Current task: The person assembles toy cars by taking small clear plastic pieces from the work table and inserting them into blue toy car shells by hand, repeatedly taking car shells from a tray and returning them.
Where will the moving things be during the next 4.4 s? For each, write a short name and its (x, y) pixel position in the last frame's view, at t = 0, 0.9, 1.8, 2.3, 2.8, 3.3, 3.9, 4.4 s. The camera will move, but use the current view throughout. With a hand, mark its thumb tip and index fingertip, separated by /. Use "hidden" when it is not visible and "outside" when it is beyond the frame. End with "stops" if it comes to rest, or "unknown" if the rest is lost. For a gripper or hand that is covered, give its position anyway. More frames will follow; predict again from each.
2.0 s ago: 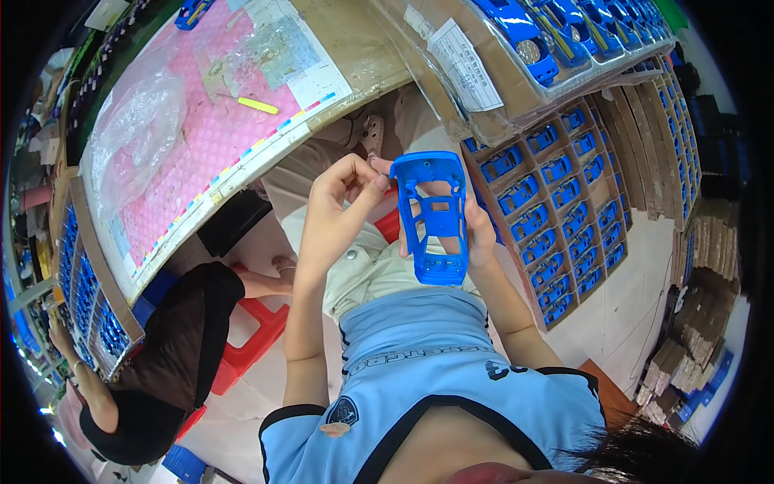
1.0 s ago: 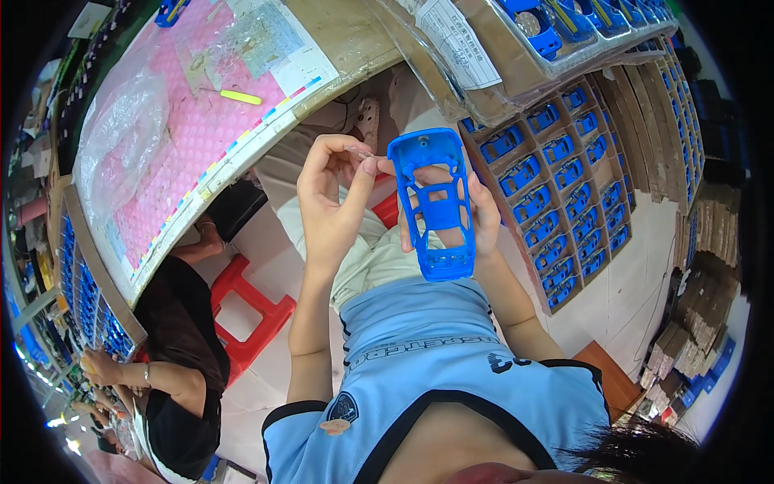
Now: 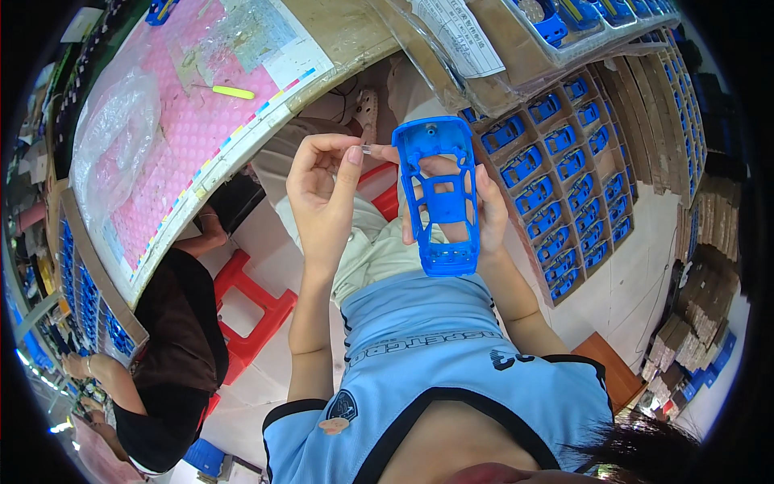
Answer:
blue toy car shell: (441, 197) (443, 201) (442, 206) (442, 201) (429, 208) (426, 207) stops
small clear plastic piece: (364, 149) (372, 155) (369, 158) (377, 162) (413, 139) (426, 137) (409, 136) hidden
left hand: (359, 151)/(354, 142) (373, 163)/(365, 139) (360, 157)/(349, 150) (369, 171)/(369, 157) (385, 157)/(393, 139) (402, 156)/(407, 141) (393, 156)/(399, 142) (386, 146)/(378, 136)
right hand: (477, 161)/(402, 161) (486, 162)/(399, 153) (483, 171)/(400, 168) (483, 161)/(401, 154) (465, 160)/(392, 166) (454, 166)/(388, 168) (441, 171)/(383, 175) (439, 166)/(382, 173)

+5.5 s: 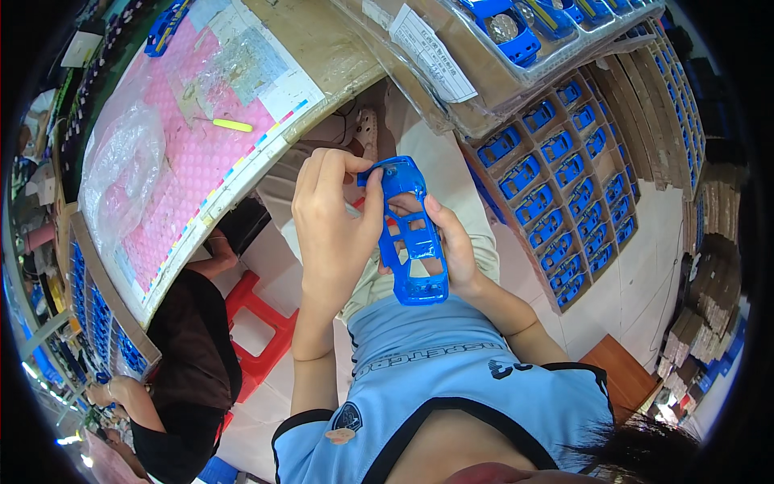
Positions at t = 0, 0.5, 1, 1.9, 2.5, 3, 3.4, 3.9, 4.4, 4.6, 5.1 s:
small clear plastic piece: hidden hidden hidden hidden (344, 173) (352, 184) (364, 189) (379, 179) (397, 168) (399, 165) hidden
left hand: (371, 175)/(361, 167) (375, 177)/(365, 165) (371, 174)/(362, 168) (367, 176)/(366, 166) (359, 176)/(351, 169) (372, 183)/(364, 178) (353, 191)/(346, 188) (341, 198)/(339, 190) (378, 184)/(378, 174) (383, 180)/(383, 170) (382, 184)/(385, 171)
right hand: (429, 189)/(377, 200) (431, 190)/(377, 198) (428, 194)/(376, 198) (423, 195)/(375, 195) (453, 198)/(388, 192) (455, 198)/(387, 190) (444, 202)/(386, 191) (432, 198)/(379, 195) stops

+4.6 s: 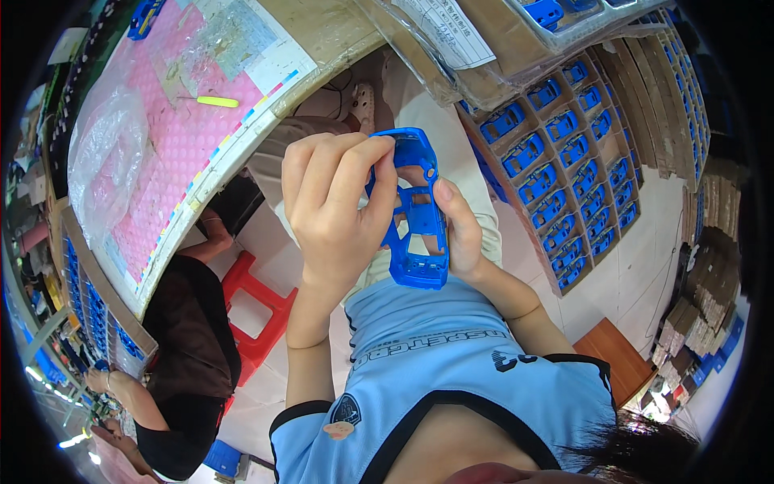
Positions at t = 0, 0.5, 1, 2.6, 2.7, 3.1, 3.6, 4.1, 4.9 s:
blue toy car shell: (415, 208) (417, 209) (408, 216) (409, 211) (410, 211) (405, 209) (401, 208) stops
left hand: (382, 155)/(383, 144) (381, 160)/(384, 145) (354, 158)/(346, 146) (378, 170)/(373, 156) (378, 169)/(374, 157) (373, 165)/(374, 156) (373, 166)/(375, 157) (375, 165)/(376, 155) (382, 161)/(380, 147)
right hand: (437, 174)/(384, 166) (437, 179)/(378, 172) (422, 184)/(373, 179) (394, 155)/(379, 170) (394, 154)/(378, 169) (395, 155)/(374, 163) (386, 158)/(374, 164) (382, 162)/(372, 167) (392, 155)/(375, 163)

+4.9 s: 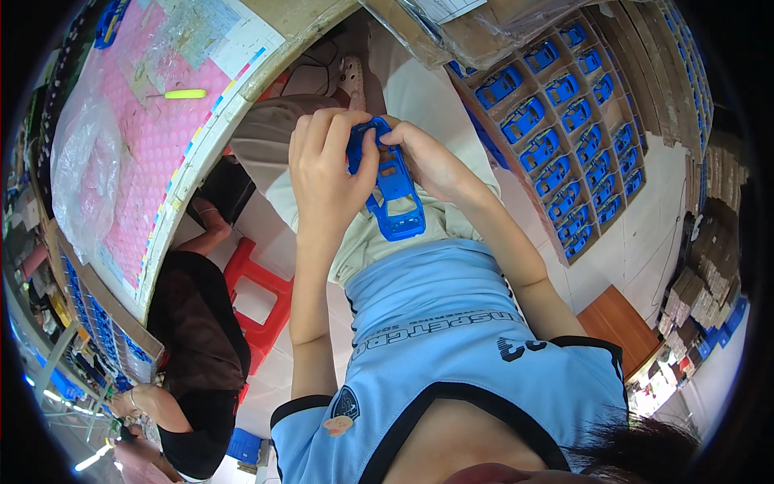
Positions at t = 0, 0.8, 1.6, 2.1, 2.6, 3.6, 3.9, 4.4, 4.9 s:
blue toy car shell: (389, 179) (376, 180) (375, 173) (377, 172) (377, 171) (377, 172) (375, 170) (376, 170) (384, 174)
left hand: (368, 134)/(364, 120) (366, 129)/(361, 121) (369, 126)/(356, 119) (362, 126)/(356, 113) (365, 126)/(364, 120) (373, 131)/(372, 126) (359, 133)/(355, 125) (354, 135)/(352, 123) (350, 133)/(341, 116)
right hand: (379, 127)/(362, 138) (375, 118)/(351, 133) (375, 115)/(350, 133) (375, 115)/(350, 133) (377, 114)/(345, 121) (383, 114)/(350, 129) (383, 109)/(350, 126) (384, 110)/(351, 121) (380, 114)/(348, 133)

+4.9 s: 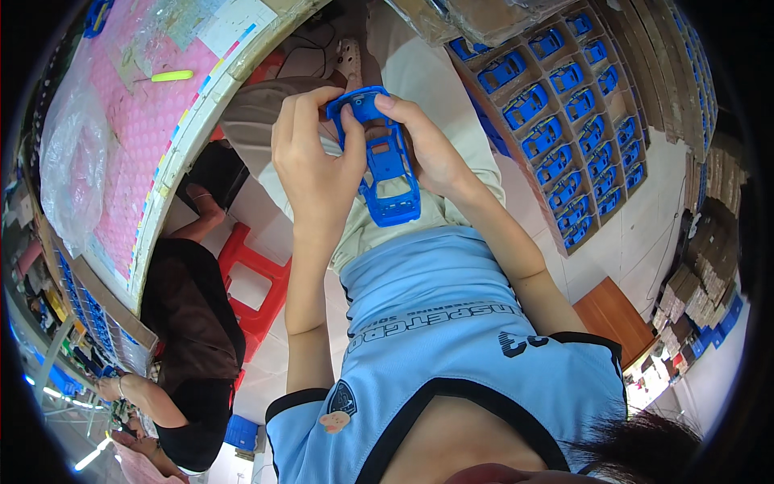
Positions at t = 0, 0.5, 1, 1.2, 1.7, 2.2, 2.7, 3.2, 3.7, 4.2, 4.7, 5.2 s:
right hand: (378, 92)/(344, 113) (380, 89)/(356, 111) (376, 90)/(354, 114) (375, 91)/(354, 115) (369, 95)/(354, 110) (371, 95)/(353, 108) (370, 94)/(354, 106) (369, 92)/(354, 108) (365, 98)/(353, 109) (365, 95)/(354, 106) (364, 101)/(355, 111) (363, 101)/(352, 116)

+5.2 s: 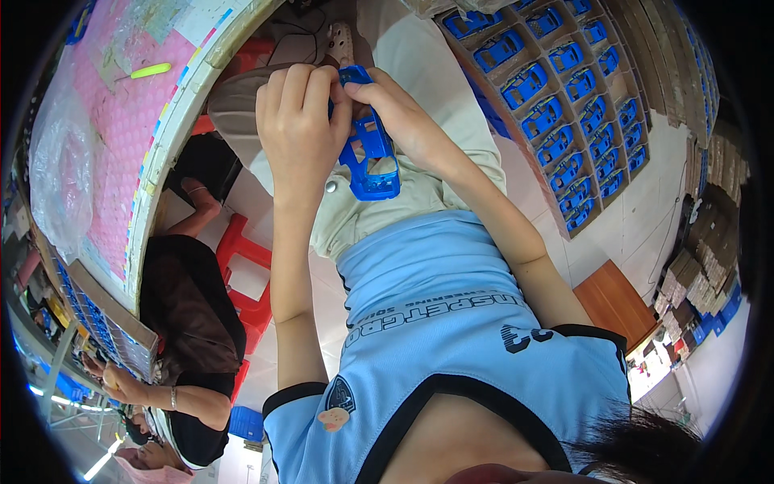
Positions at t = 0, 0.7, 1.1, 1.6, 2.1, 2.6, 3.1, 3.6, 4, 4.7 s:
blue toy car shell: (368, 134) (384, 133) (386, 136) (387, 139) (380, 151) (383, 158) (379, 158) (379, 158) (383, 158) (390, 151)
small clear plastic piece: hidden (320, 100) (328, 110) (329, 107) (332, 101) (365, 91) (345, 86) (350, 87) hidden hidden
left hand: (336, 86)/(333, 77) (310, 114)/(305, 107) (324, 114)/(325, 109) (324, 111)/(329, 105) (319, 109)/(313, 104) (344, 101)/(342, 95) (333, 102)/(328, 91) (334, 101)/(332, 95) (343, 109)/(345, 90) (352, 94)/(342, 98)
right hand: (351, 81)/(341, 98) (375, 63)/(354, 103) (386, 64)/(349, 103) (392, 64)/(349, 102) (395, 73)/(353, 103) (394, 77)/(350, 105) (389, 75)/(347, 107) (381, 78)/(344, 111) (380, 79)/(350, 112) (366, 83)/(346, 101)

